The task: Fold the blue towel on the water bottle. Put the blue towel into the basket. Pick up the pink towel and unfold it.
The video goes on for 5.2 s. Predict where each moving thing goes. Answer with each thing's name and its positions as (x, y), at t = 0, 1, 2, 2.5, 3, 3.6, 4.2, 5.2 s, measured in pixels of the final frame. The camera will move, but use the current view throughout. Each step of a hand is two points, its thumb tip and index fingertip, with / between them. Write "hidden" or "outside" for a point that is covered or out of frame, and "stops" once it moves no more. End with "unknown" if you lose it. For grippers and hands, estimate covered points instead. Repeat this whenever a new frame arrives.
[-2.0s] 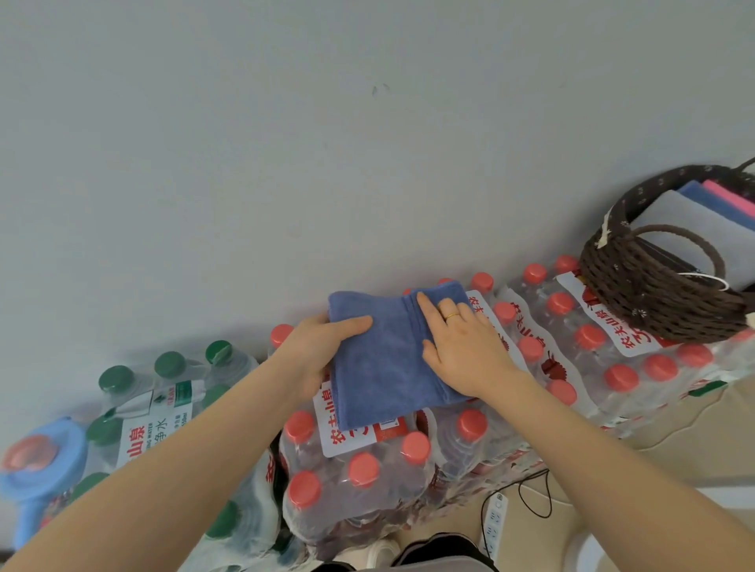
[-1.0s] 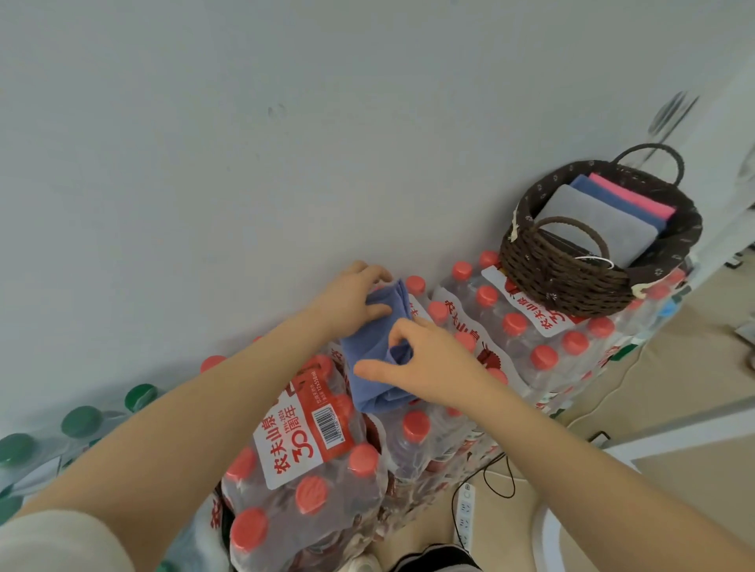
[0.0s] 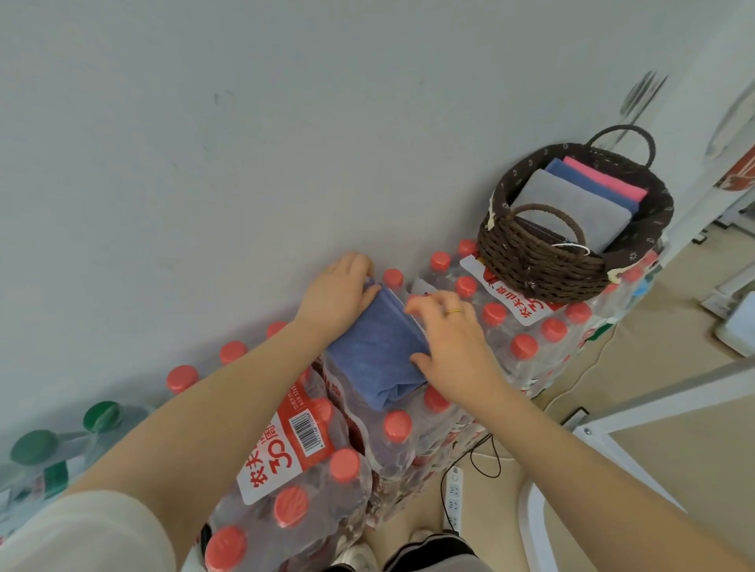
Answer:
blue towel: (380, 348) (413, 321) (597, 185) (576, 201) (559, 204) (560, 196) (618, 198) hidden
left hand: (374, 277)/(365, 271) (380, 316)/(380, 296) (555, 186)/(566, 167) (535, 199)/(555, 173) (505, 239)/(525, 221) (594, 246)/(561, 262) (403, 285)/(387, 281) unknown
right hand: (418, 353)/(410, 318) (434, 326)/(432, 313) (609, 213)/(611, 200) (582, 221)/(565, 213) (566, 267)/(537, 253) (559, 242)/(530, 232) (435, 257)/(417, 260) unknown

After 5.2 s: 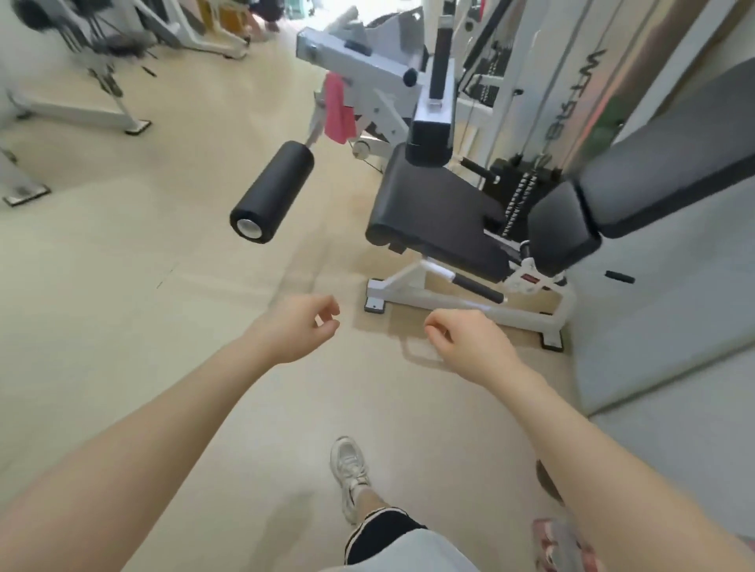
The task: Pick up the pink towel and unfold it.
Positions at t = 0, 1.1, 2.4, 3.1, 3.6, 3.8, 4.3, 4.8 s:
pink towel: (337, 110) (337, 110) (344, 104) (318, 62) (214, 99) (177, 121) (165, 204) (195, 361)
left hand: (335, 316)/(339, 311) (142, 72)/(150, 78) (307, 20)/(309, 26) (304, 10)/(312, 10) (202, 25)/(206, 26) (153, 41)/(169, 39) (125, 114)/(141, 113) (169, 272)/(181, 269)
right hand: (432, 321)/(429, 332) (195, 82)/(199, 92) (332, 63)/(346, 69) (304, 17)/(311, 14) (197, 28)/(195, 13) (160, 40)/(161, 30) (124, 118)/(133, 109) (133, 259)/(100, 286)

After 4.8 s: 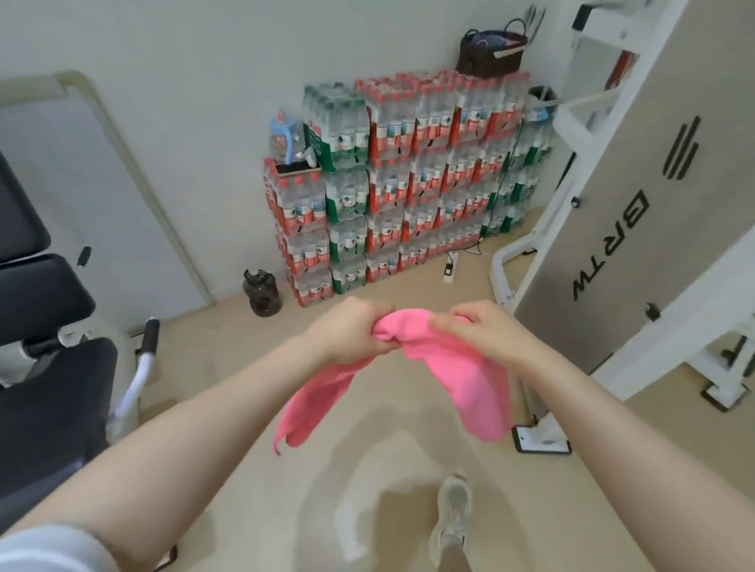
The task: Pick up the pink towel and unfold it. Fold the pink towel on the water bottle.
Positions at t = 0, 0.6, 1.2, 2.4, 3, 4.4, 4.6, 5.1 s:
pink towel: (419, 348) (442, 174) (413, 77) (383, 80) (387, 83) (364, 61) (368, 64) (386, 67)
left hand: (398, 340)/(388, 329) (440, 179)/(443, 177) (395, 103)/(393, 100) (407, 84)/(397, 79) (403, 68)/(391, 72) (335, 79)/(335, 80) (348, 76)/(339, 84) (329, 86)/(321, 81)
right hand: (420, 322)/(454, 345) (453, 154)/(446, 152) (439, 78)/(441, 71) (405, 73)/(406, 74) (426, 62)/(422, 62) (339, 74)/(337, 79) (353, 81)/(352, 84) (362, 80)/(357, 78)

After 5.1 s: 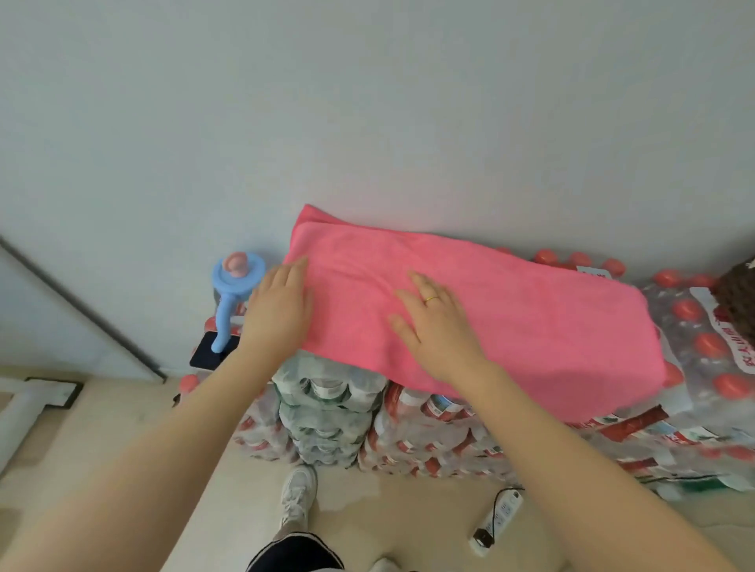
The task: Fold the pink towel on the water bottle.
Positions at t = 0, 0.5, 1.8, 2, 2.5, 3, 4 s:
pink towel: (472, 313) (469, 324) (548, 348) (561, 348) (554, 334) (525, 323) (514, 319)
left hand: (305, 285)/(301, 259) (282, 318)/(266, 329) (567, 343)/(572, 307) (581, 334)/(577, 300) (567, 325)/(576, 325) (537, 319)/(545, 322) (550, 287)/(554, 286)
right hand: (390, 311)/(395, 281) (398, 340)/(397, 312) (629, 400)/(618, 401) (647, 382)/(642, 384) (584, 324)/(570, 294) (549, 322)/(548, 319) (539, 360)/(544, 356)

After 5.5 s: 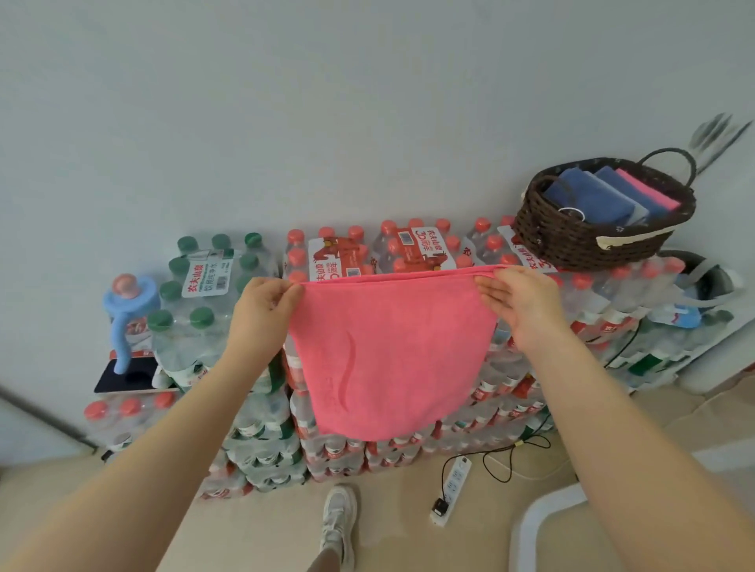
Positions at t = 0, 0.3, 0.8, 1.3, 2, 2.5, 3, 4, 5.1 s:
pink towel: (395, 351) (383, 288) (377, 278) (372, 273) (378, 275) (373, 275) (376, 275) (371, 281) (371, 284)
left hand: (297, 282)/(304, 291) (303, 231)/(308, 239) (305, 211)/(302, 215) (307, 242)/(294, 226) (324, 326)/(319, 330) (323, 319)/(332, 324) (304, 330)/(302, 325) (307, 329)/(326, 330) (307, 326)/(302, 307)
right hand: (493, 272)/(491, 268) (461, 227)/(456, 239) (444, 188)/(443, 213) (392, 233)/(393, 231) (335, 328)/(326, 313) (331, 349)/(330, 300) (348, 315)/(347, 313) (346, 363)/(326, 336) (382, 325)/(382, 319)

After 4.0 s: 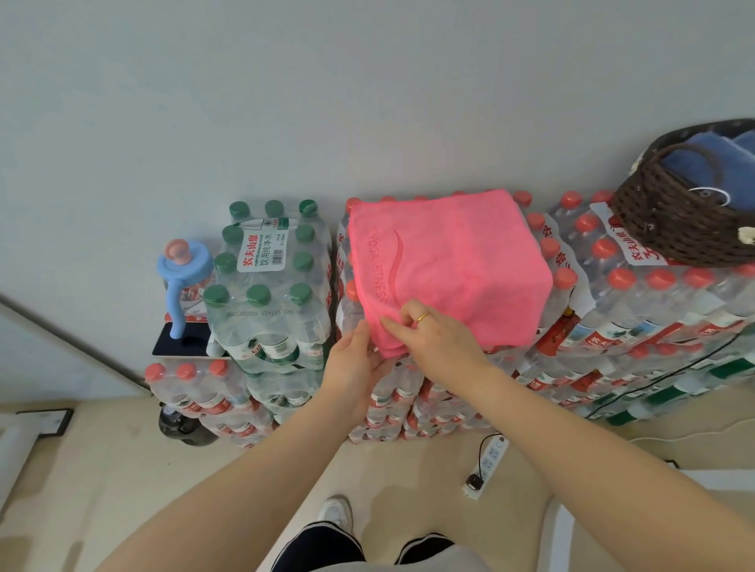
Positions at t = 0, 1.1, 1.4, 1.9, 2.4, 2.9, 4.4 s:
pink towel: (448, 269) (452, 275) (457, 284) (494, 274) (493, 223) (493, 133) (454, 243)
left hand: (373, 321)/(394, 323) (378, 320)/(373, 299) (384, 316)/(391, 309) (385, 271)/(384, 244) (362, 87)/(359, 59) (354, 153)/(380, 137) (365, 235)/(361, 252)
right hand: (412, 359)/(392, 328) (459, 321)/(460, 316) (453, 353)/(452, 329) (603, 281)/(595, 266) (645, 85)/(637, 60) (626, 139)/(623, 109) (548, 239)/(558, 253)

